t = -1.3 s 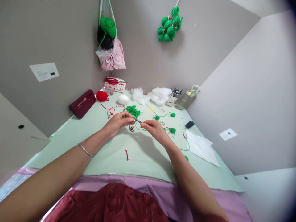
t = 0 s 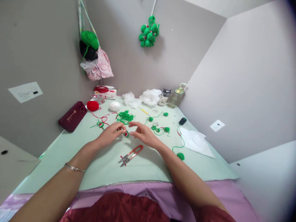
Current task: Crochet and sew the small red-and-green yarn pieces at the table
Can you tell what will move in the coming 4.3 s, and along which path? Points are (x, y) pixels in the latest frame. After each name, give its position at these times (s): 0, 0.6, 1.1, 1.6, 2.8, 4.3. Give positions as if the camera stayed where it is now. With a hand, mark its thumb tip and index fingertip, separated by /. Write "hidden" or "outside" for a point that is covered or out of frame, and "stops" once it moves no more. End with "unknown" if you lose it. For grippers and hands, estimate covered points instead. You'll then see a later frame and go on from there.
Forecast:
small red-and-green crochet piece: (126, 134) (126, 134) (126, 134) (127, 134) (123, 125) (126, 127)
needle with green thread: hidden (157, 116) (169, 113) (167, 114) (130, 127) (130, 129)
left hand: (125, 130)/(124, 133) (103, 110)/(101, 103) (120, 136)/(126, 130) (127, 133)/(125, 132) (125, 124)/(126, 125) (127, 128)/(127, 126)
right hand: (130, 133)/(127, 126) (160, 117)/(159, 119) (174, 112)/(171, 109) (168, 109)/(168, 108) (135, 130)/(131, 131) (131, 129)/(131, 131)

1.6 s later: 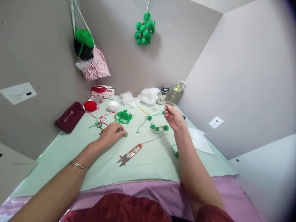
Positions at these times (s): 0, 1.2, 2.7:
small red-and-green crochet piece: (125, 134) (121, 125) (125, 126)
needle with green thread: (166, 112) (128, 127) (128, 128)
left hand: (126, 132)/(124, 131) (123, 124)/(124, 124) (125, 127)/(125, 126)
right hand: (166, 107)/(166, 106) (133, 129)/(130, 131) (129, 129)/(129, 130)

